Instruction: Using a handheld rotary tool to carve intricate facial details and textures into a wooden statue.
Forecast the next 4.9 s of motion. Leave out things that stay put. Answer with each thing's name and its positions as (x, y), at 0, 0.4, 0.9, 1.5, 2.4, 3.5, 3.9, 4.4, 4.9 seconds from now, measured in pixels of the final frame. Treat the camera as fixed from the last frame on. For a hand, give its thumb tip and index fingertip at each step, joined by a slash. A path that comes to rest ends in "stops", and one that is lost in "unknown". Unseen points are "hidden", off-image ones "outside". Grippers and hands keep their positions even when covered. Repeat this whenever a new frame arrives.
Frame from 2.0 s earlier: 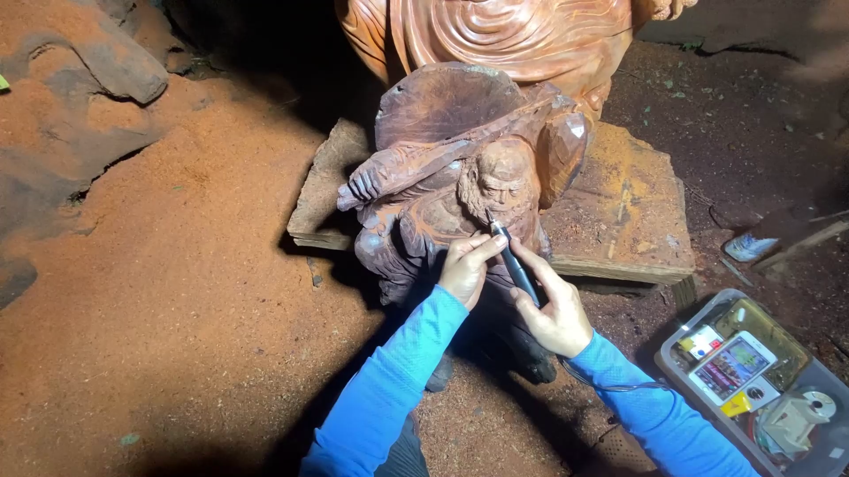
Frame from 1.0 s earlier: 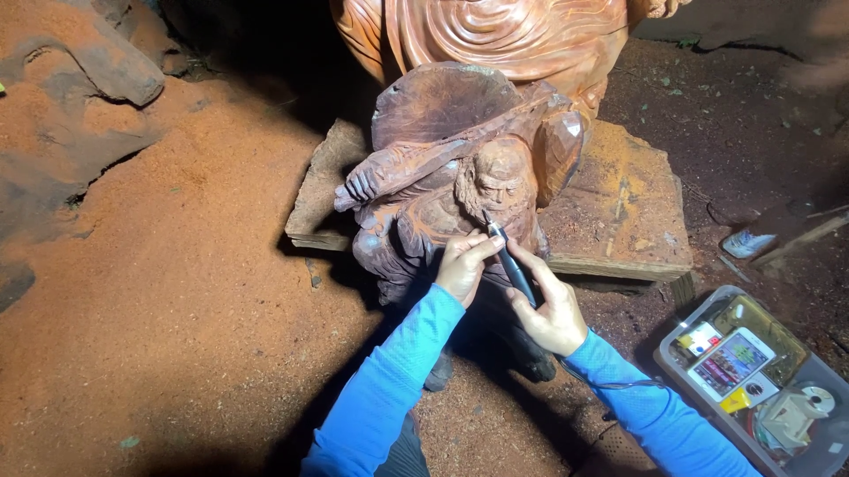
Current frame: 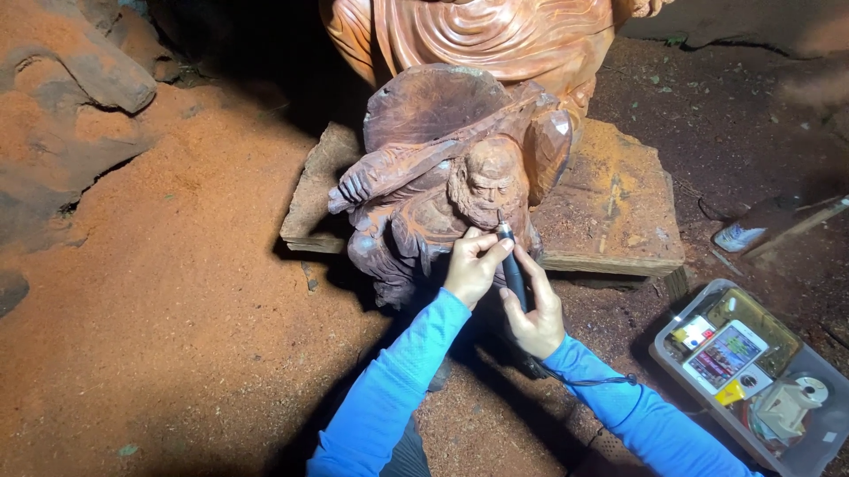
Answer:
right hand: (507, 287)/(519, 247) (506, 286)/(520, 246) (502, 288)/(516, 247) (496, 286)/(502, 247) stops

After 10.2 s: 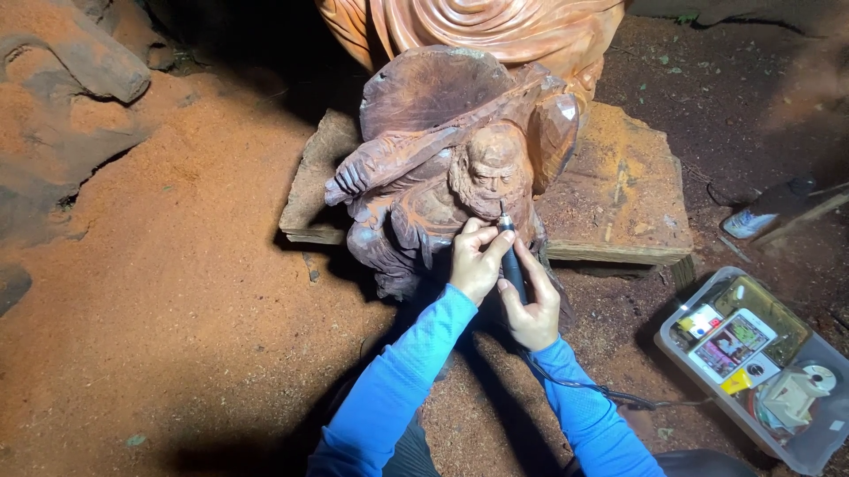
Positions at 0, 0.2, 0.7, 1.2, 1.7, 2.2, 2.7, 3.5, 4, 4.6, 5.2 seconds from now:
black corded rotary carving tool: (511, 266) (511, 266) (507, 267) (506, 265) (501, 265) (501, 266) (497, 276) (501, 329) (536, 279) (538, 262) (513, 268)
left hand: (512, 236)/(514, 234) (510, 236)/(513, 232) (500, 235)/(503, 240) (502, 235)/(501, 244) (498, 233)/(493, 246) (498, 232)/(490, 248) (502, 248)/(494, 256) (483, 299)/(500, 300) (525, 244)/(529, 244) (526, 233)/(531, 229) (511, 231)/(513, 240)
right hand: (504, 278)/(521, 242) (502, 278)/(518, 240) (500, 282)/(508, 241) (499, 285)/(506, 241) (496, 285)/(500, 240) (493, 284)/(499, 240) (489, 293)/(500, 253) (493, 361)/(495, 316) (527, 291)/(535, 253) (529, 273)/(535, 235) (506, 287)/(515, 242)

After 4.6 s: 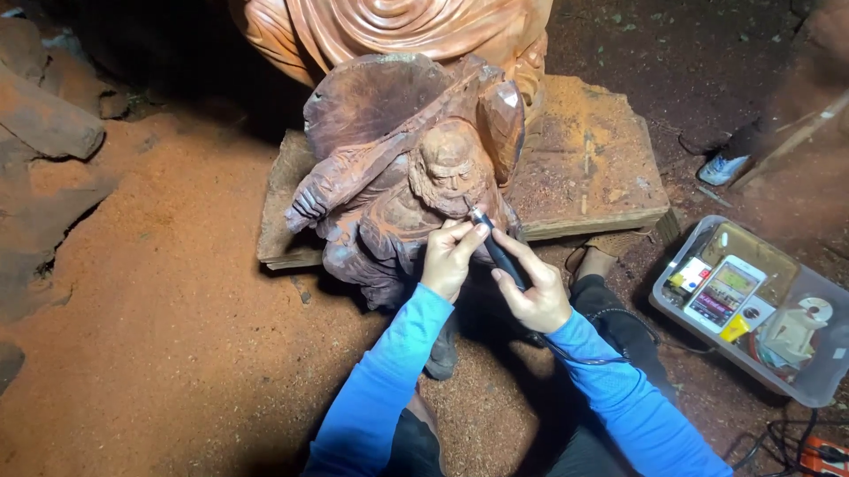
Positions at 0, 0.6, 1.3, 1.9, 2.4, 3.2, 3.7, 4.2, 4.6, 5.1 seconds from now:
black corded rotary carving tool: (503, 257) (478, 269) (503, 261) (515, 263) (471, 268) (472, 272) (485, 270) (467, 267) stops
left hand: (487, 230)/(492, 224) (470, 231)/(474, 240) (479, 266)/(484, 256) (501, 261)/(497, 238) (462, 232)/(469, 235) (462, 236)/(468, 237) (474, 242)/(481, 250) (456, 238)/(462, 245) stops
right hand: (496, 269)/(493, 232) (475, 288)/(475, 243) (514, 298)/(503, 232) (510, 292)/(528, 233) (464, 293)/(469, 238) (468, 297)/(471, 243) (480, 291)/(486, 246) (463, 288)/(466, 242) stops

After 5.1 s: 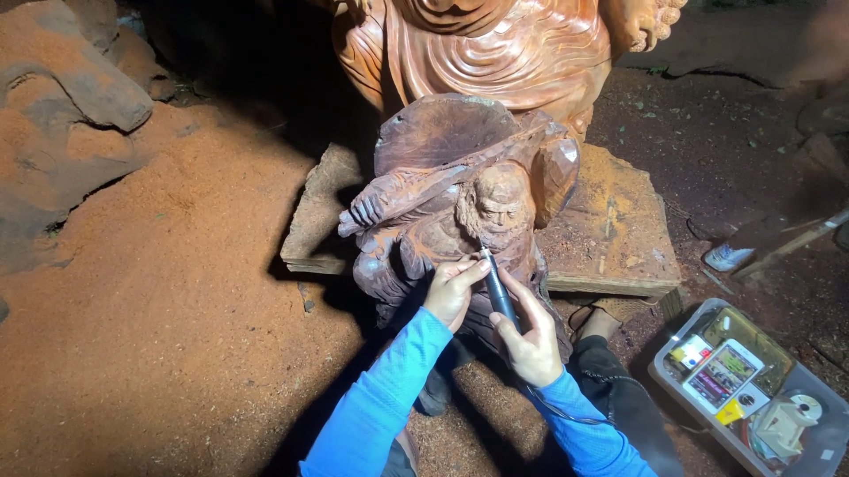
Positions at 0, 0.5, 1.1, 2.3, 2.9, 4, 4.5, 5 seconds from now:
black corded rotary carving tool: (499, 294) (500, 297) (495, 291) (492, 288) (496, 294) (556, 300) stops
left hand: (491, 265)/(495, 271) (491, 266)/(494, 274) (485, 261)/(491, 266) (484, 252)/(488, 255) (492, 263)/(496, 266) (539, 265)/(542, 273) (537, 260)/(541, 264) (541, 267)/(544, 273)
right hand: (497, 314)/(504, 270) (494, 317)/(500, 273) (491, 310)/(497, 267) (488, 304)/(497, 262) (491, 312)/(499, 270) (548, 314)/(546, 276) (550, 304)/(551, 267) (555, 310)/(550, 274)

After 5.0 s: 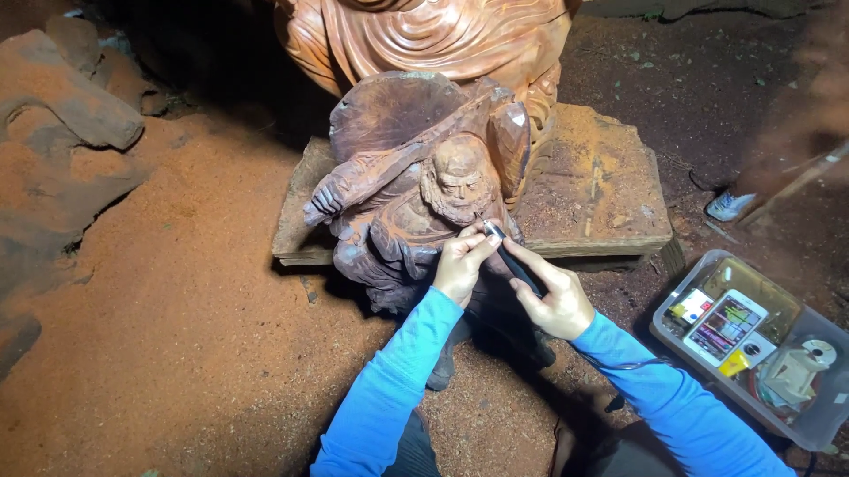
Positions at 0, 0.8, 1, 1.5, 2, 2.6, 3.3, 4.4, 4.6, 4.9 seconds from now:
black corded rotary carving tool: (517, 265) (518, 265) (510, 262) (504, 261) stops
left hand: (502, 237)/(507, 243) (501, 239)/(503, 245) (493, 235)/(496, 243) (491, 233)/(493, 244) (488, 234)/(492, 241) (487, 230)/(490, 239) stops
right hand: (514, 279)/(503, 243) (518, 280)/(503, 243) (509, 276)/(495, 240) (502, 276)/(485, 237) (502, 275)/(485, 237) (501, 276)/(484, 238) stops

